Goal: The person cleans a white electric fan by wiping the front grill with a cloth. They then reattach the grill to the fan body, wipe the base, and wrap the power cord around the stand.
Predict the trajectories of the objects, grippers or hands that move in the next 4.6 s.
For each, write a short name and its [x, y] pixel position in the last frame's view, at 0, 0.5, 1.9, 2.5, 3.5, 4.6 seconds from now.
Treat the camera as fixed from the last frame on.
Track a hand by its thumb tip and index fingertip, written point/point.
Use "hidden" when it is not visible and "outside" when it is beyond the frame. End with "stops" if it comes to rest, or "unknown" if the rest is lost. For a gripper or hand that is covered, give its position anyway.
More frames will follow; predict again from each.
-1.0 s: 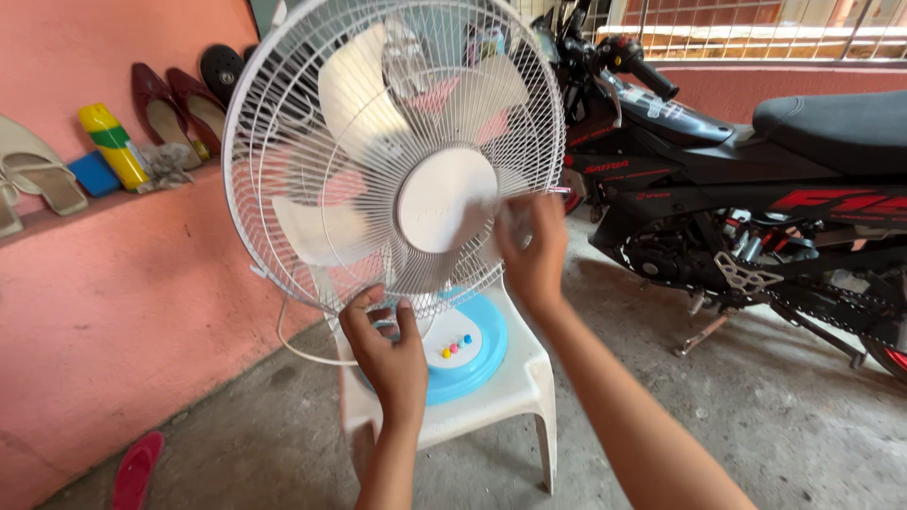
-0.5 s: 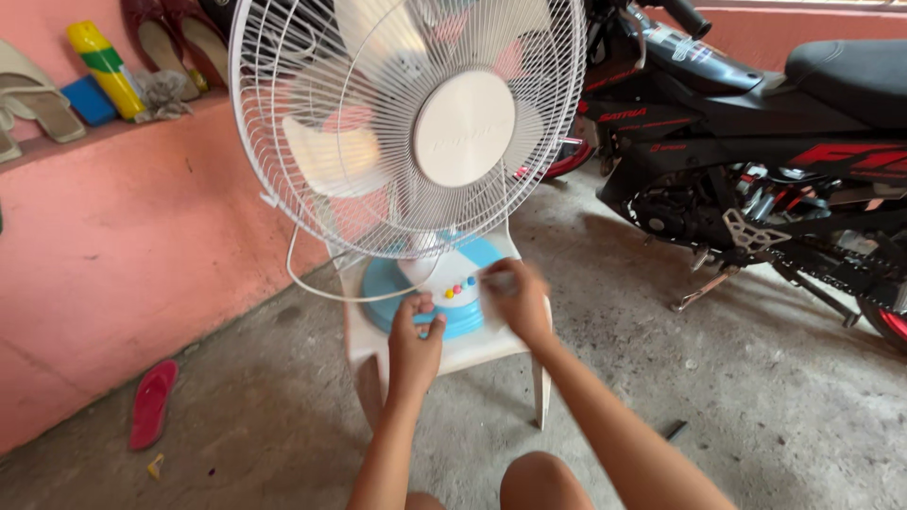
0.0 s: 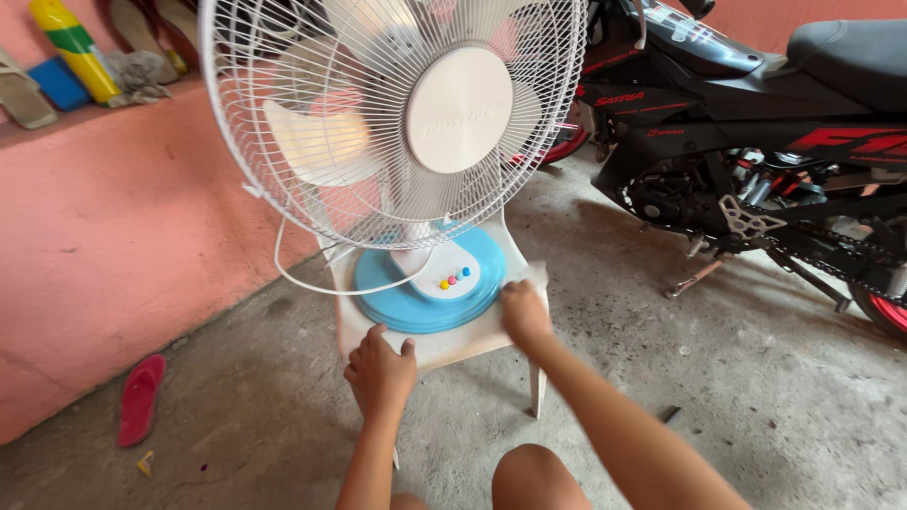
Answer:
small white wiping cloth: [533, 276] [499, 249] [536, 288] [355, 329] outside hidden
left hand: [409, 342]/[378, 328] [423, 323]/[378, 321] [357, 343]/[346, 327] [309, 356]/[292, 353] outside [288, 377]/[336, 321]
right hand: [515, 308]/[503, 298] [504, 254]/[497, 246] [528, 313]/[516, 307] [365, 334]/[349, 316] outside [489, 309]/[456, 298]

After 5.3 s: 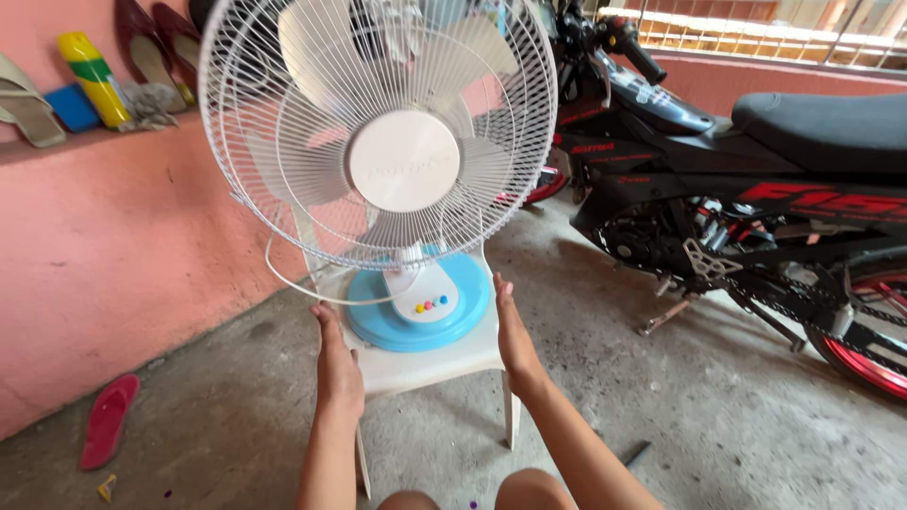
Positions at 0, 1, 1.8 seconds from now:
left hand: [313, 311]/[322, 298] [276, 307]/[289, 288] [197, 253]/[194, 219]
right hand: [506, 286]/[499, 276] [482, 273]/[469, 263] [612, 228]/[558, 180]

